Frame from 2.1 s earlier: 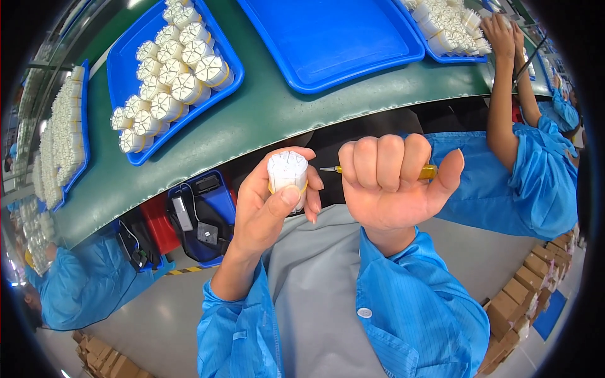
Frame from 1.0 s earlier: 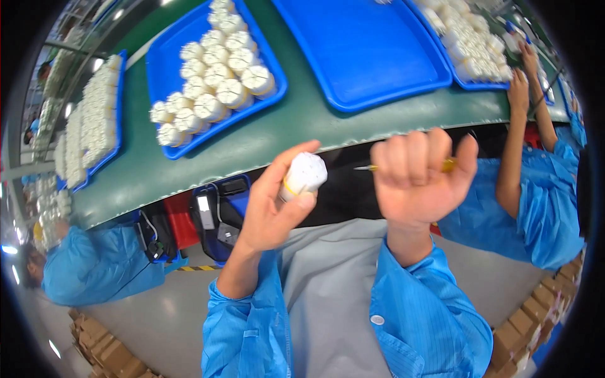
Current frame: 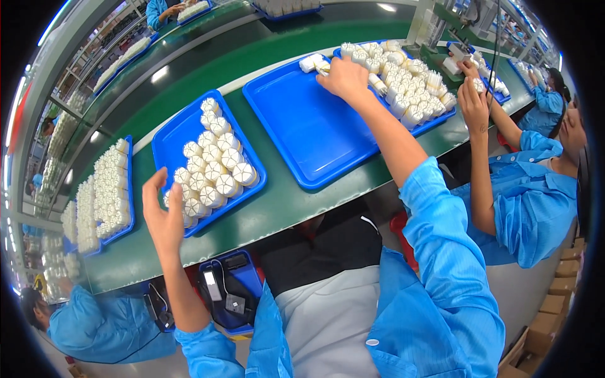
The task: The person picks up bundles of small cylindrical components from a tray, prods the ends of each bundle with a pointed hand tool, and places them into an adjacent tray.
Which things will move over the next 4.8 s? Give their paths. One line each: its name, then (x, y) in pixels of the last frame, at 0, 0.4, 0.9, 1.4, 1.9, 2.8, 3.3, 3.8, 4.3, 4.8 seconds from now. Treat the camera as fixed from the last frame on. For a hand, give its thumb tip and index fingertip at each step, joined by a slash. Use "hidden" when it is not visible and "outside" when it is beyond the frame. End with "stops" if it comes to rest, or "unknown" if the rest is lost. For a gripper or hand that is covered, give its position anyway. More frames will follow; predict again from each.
yellow-handled pointed tool: (329, 74) (318, 151) (338, 224) (331, 224) (334, 226) (382, 227) (374, 234) (360, 215) (378, 216) (386, 220)
white component bundle with yellow band: (321, 66) (278, 149) (281, 202) (286, 211) (305, 229) (323, 235) (325, 243) (321, 239) (321, 233) (327, 241)
left hand: (178, 186)/(165, 171) (265, 213)/(236, 176) (290, 204)/(286, 187) (290, 214)/(279, 197) (312, 237)/(304, 209) (318, 242)/(328, 217) (339, 256)/(335, 231) (335, 250)/(331, 227) (310, 240)/(328, 220) (325, 270)/(320, 230)
right hand: (322, 74)/(336, 69) (288, 166)/(292, 142) (313, 226)/(318, 204) (308, 228)/(311, 197) (310, 239)/(310, 215) (436, 201)/(396, 238) (433, 209)/(389, 243) (395, 172)/(377, 218) (425, 181)/(396, 218) (437, 184)/(407, 223)

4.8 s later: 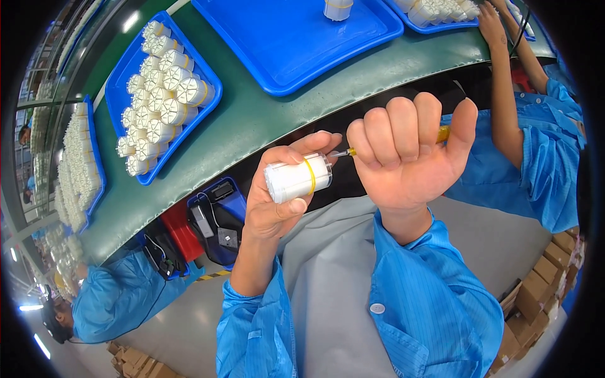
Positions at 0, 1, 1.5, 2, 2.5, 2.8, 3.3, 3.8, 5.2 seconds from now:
yellow-handled pointed tool: (397, 143) (383, 155) (368, 150) (346, 138) (369, 142) (381, 144) (385, 197) (378, 221) (361, 196)
white component bundle with yellow band: (298, 178) (294, 192) (296, 198) (294, 196) (296, 217) (302, 222) (290, 209) (295, 207) (293, 190)
left hand: (305, 212)/(295, 154) (274, 204)/(320, 168) (286, 205)/(324, 192) (287, 205)/(322, 189) (314, 241)/(317, 193) (330, 209)/(326, 195) (305, 187)/(295, 189) (303, 181)/(293, 184) (298, 180)/(289, 174)
right hand: (475, 102)/(430, 152) (476, 106)/(416, 167) (436, 88)/(397, 160) (375, 67)/(375, 138) unknown

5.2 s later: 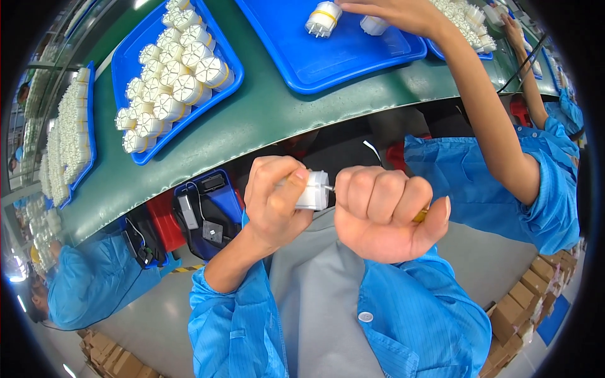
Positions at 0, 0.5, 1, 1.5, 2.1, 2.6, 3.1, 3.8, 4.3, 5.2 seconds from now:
yellow-handled pointed tool: (380, 203) (381, 201) (372, 200) (381, 185) (366, 161) (369, 176) (380, 152) (378, 157) (378, 161) (396, 177)
white component bundle with yellow band: (304, 190) (303, 179) (306, 178) (303, 178) (302, 177) (297, 180) (301, 187) (191, 106) (161, 27) (157, 35)
white component bundle with yellow band: (323, 19) (323, 19) (323, 19) (323, 19) (323, 19) (323, 19) (323, 19) (323, 19) (323, 19) (280, 65)
left hand: (306, 181)/(308, 172) (306, 182)/(305, 150) (305, 179)/(306, 153) (320, 184)/(309, 156) (316, 182)/(307, 153) (314, 189)/(312, 160) (288, 177)/(325, 156) (198, 117)/(175, 73) (170, 21)/(169, 27) (291, 81)/(282, 47)
right hand: (456, 204)/(400, 223) (462, 210)/(404, 222) (437, 209)/(385, 220) (456, 175)/(404, 205) (411, 120)/(388, 167) (434, 153)/(394, 191) (435, 114)/(408, 156) (425, 124)/(402, 163) (413, 130)/(398, 164) (426, 152)/(407, 182)

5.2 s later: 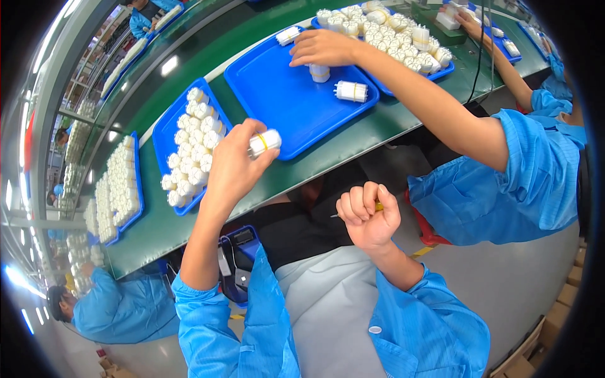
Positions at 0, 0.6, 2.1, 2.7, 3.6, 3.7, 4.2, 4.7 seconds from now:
yellow-handled pointed tool: (362, 211) (345, 215) (329, 226) (333, 187) (346, 184) (348, 188) (336, 194) (333, 195)
white component bundle with yellow band: (264, 144) (262, 169) (265, 250) (289, 223) (284, 204) (285, 204) (282, 208) (283, 209)
left hand: (273, 154)/(264, 130) (266, 177)/(263, 162) (253, 264)/(273, 221) (297, 242)/(282, 215) (292, 209)/(288, 187) (292, 210)/(285, 185) (298, 214)/(280, 192) (286, 211)/(296, 195)
right hand: (383, 184)/(375, 213) (336, 200)/(341, 216) (332, 208)/(313, 222) (353, 173)/(328, 191) (400, 168)/(357, 189) (409, 172)/(363, 196) (400, 177)/(353, 201) (409, 177)/(347, 204)

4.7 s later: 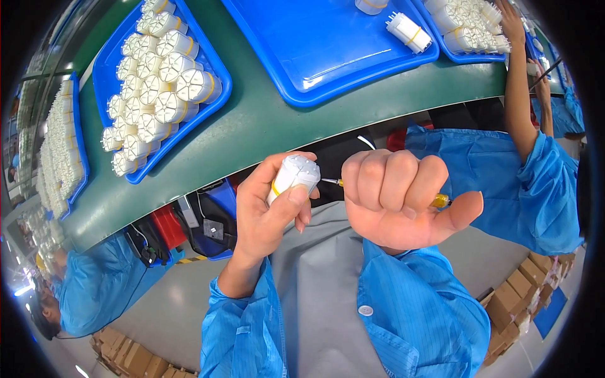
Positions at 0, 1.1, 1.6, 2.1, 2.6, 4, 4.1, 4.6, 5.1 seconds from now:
yellow-handled pointed tool: (390, 191) (377, 184) (394, 176) (386, 189) (383, 165) (396, 179) (397, 176) (408, 155) (370, 143)
white component bundle with yellow band: (293, 181) (300, 192) (302, 188) (307, 194) (289, 187) hidden hidden hidden hidden
white component bundle with yellow band: hidden hidden hidden hidden hidden (355, 31) (335, 22) (333, 74) (309, 136)
left hand: (301, 188)/(309, 159) (286, 180)/(322, 179) (305, 214)/(316, 163) (316, 221)/(317, 167) (302, 214)/(297, 157) (377, 45)/(370, 19) (359, 32)/(347, 10) (326, 68)/(322, 48) (328, 160)/(308, 107)
right hand: (491, 207)/(417, 217) (468, 161)/(392, 205) (489, 153)/(425, 185) (484, 172)/(412, 206) (473, 129)/(414, 171) (436, 157)/(399, 183) (435, 160)/(399, 183) (377, 135)/(377, 101) (325, 150)/(328, 106)

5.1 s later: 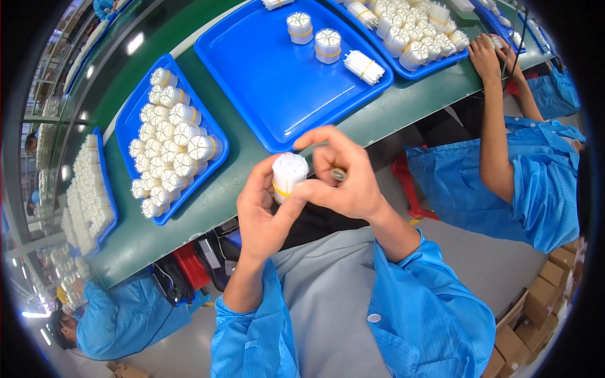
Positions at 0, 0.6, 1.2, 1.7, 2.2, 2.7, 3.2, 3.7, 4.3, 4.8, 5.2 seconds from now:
yellow-handled pointed tool: (337, 174) (377, 190) (372, 197) (351, 175) (374, 180) (381, 189) (383, 199) (365, 192) (346, 176) (373, 173) (373, 181)
white component bundle with yellow band: (289, 177) (290, 188) (308, 201) (304, 198) (289, 195) (297, 210) (298, 215) (298, 219) (295, 216) (285, 247) (309, 240)
left hand: (308, 194)/(288, 154) (299, 195)/(292, 169) (323, 215)/(312, 177) (316, 206)/(306, 175) (284, 207)/(302, 172) (287, 237)/(301, 183) (291, 246)/(296, 190) (267, 217)/(320, 202) (269, 215)/(316, 206) (290, 271)/(294, 240) (329, 234)/(319, 220)
right hand: (300, 186)/(301, 151) (458, 182)/(392, 204) (471, 198)/(392, 214) (407, 123)/(372, 176) (454, 154)/(399, 186) (462, 164)/(407, 196) (471, 182)/(410, 209) (446, 153)/(388, 201) (394, 118)/(369, 181) (437, 129)/(400, 174) (438, 143)/(399, 186)

